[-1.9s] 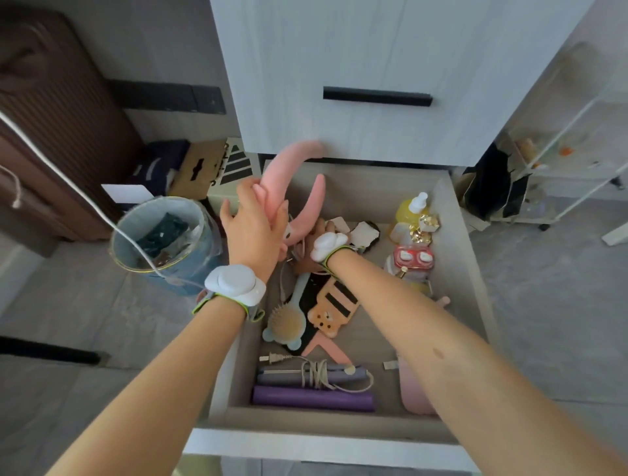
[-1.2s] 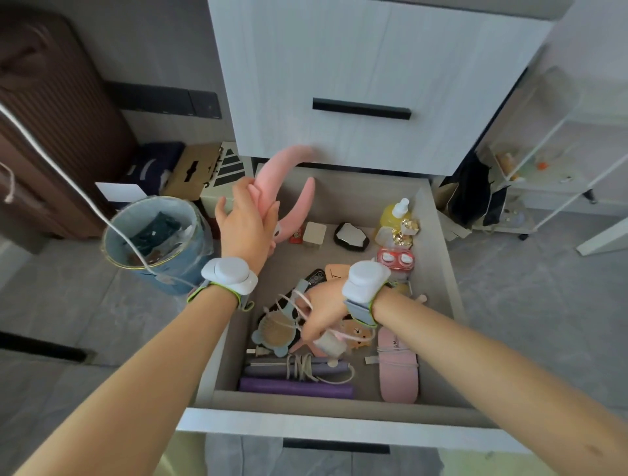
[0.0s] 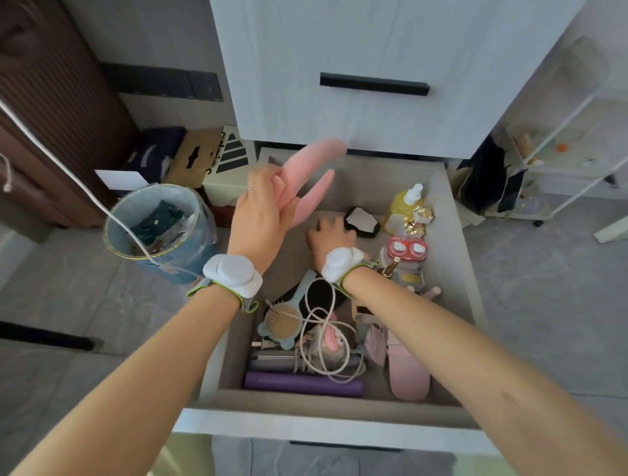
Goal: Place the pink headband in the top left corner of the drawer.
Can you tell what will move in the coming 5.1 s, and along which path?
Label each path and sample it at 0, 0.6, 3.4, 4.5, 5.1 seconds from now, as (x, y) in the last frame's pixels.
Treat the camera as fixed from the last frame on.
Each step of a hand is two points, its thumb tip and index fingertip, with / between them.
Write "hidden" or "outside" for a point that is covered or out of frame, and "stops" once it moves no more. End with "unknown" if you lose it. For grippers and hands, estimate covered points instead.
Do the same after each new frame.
pink plush headband: (297, 182) (309, 220) (299, 234) stops
black and white compact case: (362, 222) (362, 222) (362, 222) (325, 208) (305, 238)
small cream box: hidden hidden (318, 250) (309, 263) (308, 264)
left hand: (296, 201)/(284, 175) (298, 217)/(297, 191) (329, 261)/(313, 230) (316, 280)/(304, 248) (314, 280)/(304, 249)
right hand: (324, 241)/(316, 230) (322, 271)/(318, 269) (336, 308)/(345, 290) (334, 215)/(333, 192) (319, 233)/(322, 226)

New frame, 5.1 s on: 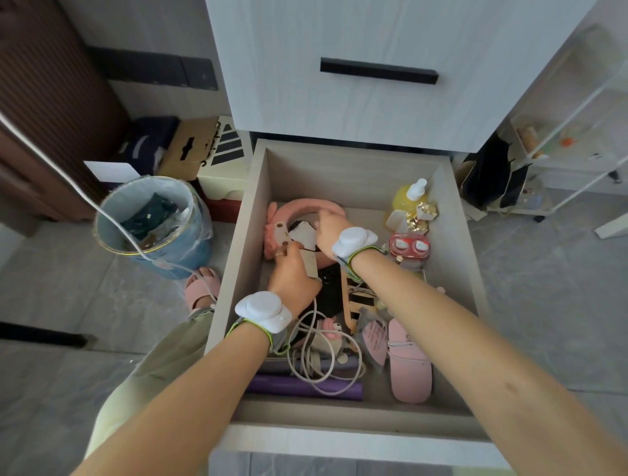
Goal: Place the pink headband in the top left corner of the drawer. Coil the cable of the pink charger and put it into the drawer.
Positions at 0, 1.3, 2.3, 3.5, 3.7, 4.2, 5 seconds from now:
light blue hairbrush: (294, 325) (294, 325) (294, 325) (320, 312) (327, 310) (346, 304) (385, 293)
small cream box: (307, 263) (372, 220) stops
left hand: (314, 279)/(303, 246) (375, 235)/(358, 209) (364, 219)/(356, 207) (310, 323)/(304, 317) (321, 320)/(303, 321) (339, 293)/(335, 285) (331, 352)/(321, 320)
right hand: (319, 229)/(321, 222) (424, 214)/(409, 206) (417, 218)/(404, 211) (338, 311)/(315, 294) (336, 313)/(318, 300) (348, 284)/(342, 262) (437, 287)/(430, 280)

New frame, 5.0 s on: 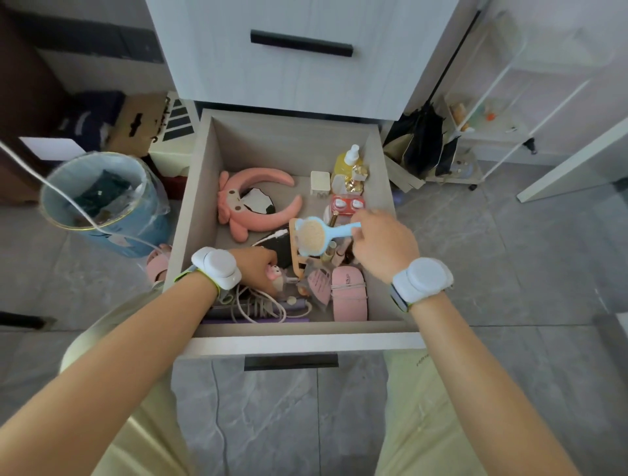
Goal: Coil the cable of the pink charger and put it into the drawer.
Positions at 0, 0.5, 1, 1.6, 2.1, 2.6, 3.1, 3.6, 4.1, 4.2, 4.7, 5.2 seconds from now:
pink and white charger with cable: (274, 278) (274, 251) (298, 240) (374, 236) (434, 333) (454, 454) (439, 406) (409, 360) (464, 399) (462, 393) (448, 362) (483, 359)
light blue hairbrush: (317, 235) (308, 303) (292, 308) (292, 308) hidden hidden hidden hidden hidden hidden hidden hidden
left hand: (280, 294)/(272, 271) (286, 260)/(284, 248) (303, 257)/(296, 222) (229, 230)/(251, 227) (269, 277)/(310, 270) (332, 386)/(376, 386) (317, 397)/(296, 358) (317, 400)/(295, 366) (205, 346)/(230, 375) (181, 344)/(193, 381) (243, 377)/(235, 297) (410, 433)/(356, 317)
right hand: (359, 229)/(355, 225) (338, 269)/(333, 272) (304, 276)/(316, 217) (371, 240)/(369, 211) (398, 351)/(429, 316) outside/(421, 431) (386, 407)/(427, 383) (367, 366)/(405, 353) (418, 364)/(450, 343) (417, 367)/(453, 351) (409, 367)/(439, 338) (437, 374)/(441, 321)

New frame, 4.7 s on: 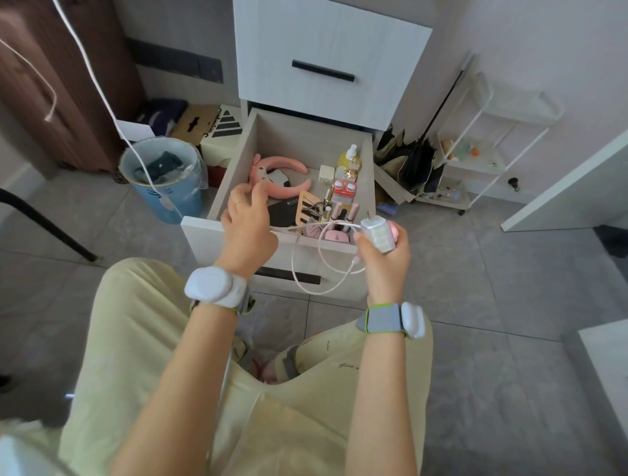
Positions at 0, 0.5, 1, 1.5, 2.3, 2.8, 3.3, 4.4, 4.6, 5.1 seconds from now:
pink and white charger with cable: (379, 234) (394, 223) (390, 225) (375, 222) (322, 223) (318, 236) (353, 213) (325, 243) (318, 241) (327, 212)
left hand: (262, 233)/(265, 182) (351, 262)/(330, 206) (278, 206)/(289, 215) (313, 207)/(314, 193) (332, 232)/(335, 222) (324, 258)/(330, 201) (327, 226)/(339, 213) (321, 215)/(324, 218) (316, 208)/(314, 211) (317, 208)/(325, 205)
right hand: (357, 236)/(376, 222) (366, 219)/(377, 209) (376, 215)/(385, 212) (355, 226)/(375, 208) (332, 210)/(319, 204) (325, 231)/(317, 239) (352, 213)/(343, 206) (314, 260)/(321, 226) (308, 261)/(312, 225) (321, 222)/(317, 195)

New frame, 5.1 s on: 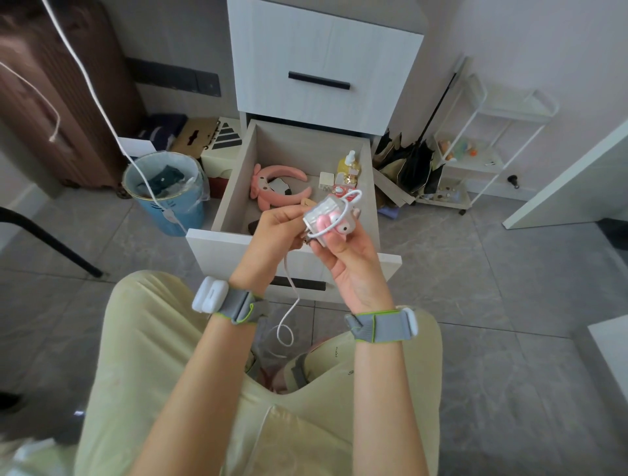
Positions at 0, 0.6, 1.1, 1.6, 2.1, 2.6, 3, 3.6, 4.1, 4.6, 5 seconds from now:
pink and white charger with cable: (330, 219) (371, 227) (334, 246) (319, 254) (345, 216) (376, 225) (358, 231) (300, 256) (293, 275) (312, 227) (346, 228)
left hand: (319, 216)/(328, 213) (323, 237)/(314, 252) (325, 221)/(325, 235) (323, 212)/(317, 226) (318, 221)/(322, 240) (339, 240)/(336, 260) (346, 249)/(339, 269) (311, 221)/(310, 241) (296, 218)/(295, 216) (290, 221)/(299, 228) (311, 235)/(299, 254)
right hand: (325, 229)/(319, 203) (361, 226)/(379, 215) (322, 261)/(334, 229) (313, 273)/(312, 229) (351, 216)/(338, 202) (370, 220)/(379, 217) (346, 229)/(367, 221) (309, 255)/(298, 233) (305, 272)/(290, 251) (326, 231)/(313, 223) (351, 230)/(352, 223)

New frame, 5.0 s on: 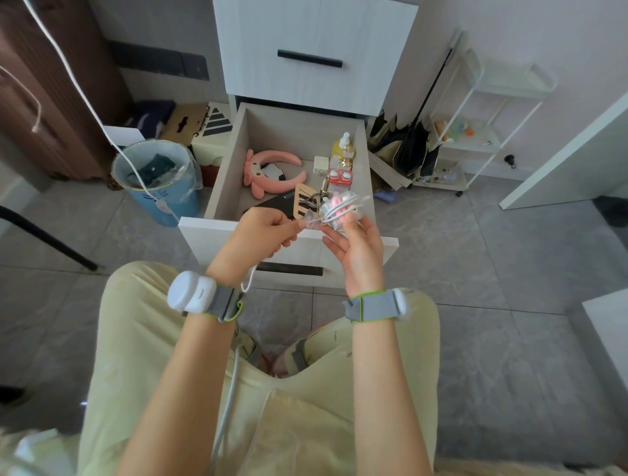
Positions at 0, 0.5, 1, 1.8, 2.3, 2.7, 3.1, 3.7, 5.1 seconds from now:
pink and white charger with cable: (341, 210) (334, 216) (302, 243) (327, 196) (347, 206) (320, 223) (309, 238) (316, 234) (287, 141)
left hand: (305, 219)/(294, 238) (321, 218)/(311, 237) (302, 194)/(305, 213) (294, 203)/(306, 211) (302, 221)/(299, 238) (299, 233)/(296, 249) (295, 241)/(293, 256) (315, 216)/(297, 252) (288, 126)/(298, 135)
right hand: (346, 212)/(347, 205) (331, 217)/(344, 214) (306, 250)/(309, 234) (333, 202)/(331, 184) (341, 213)/(366, 187) (316, 231)/(338, 192) (308, 250)/(313, 201) (312, 252)/(312, 202) (279, 142)/(276, 124)

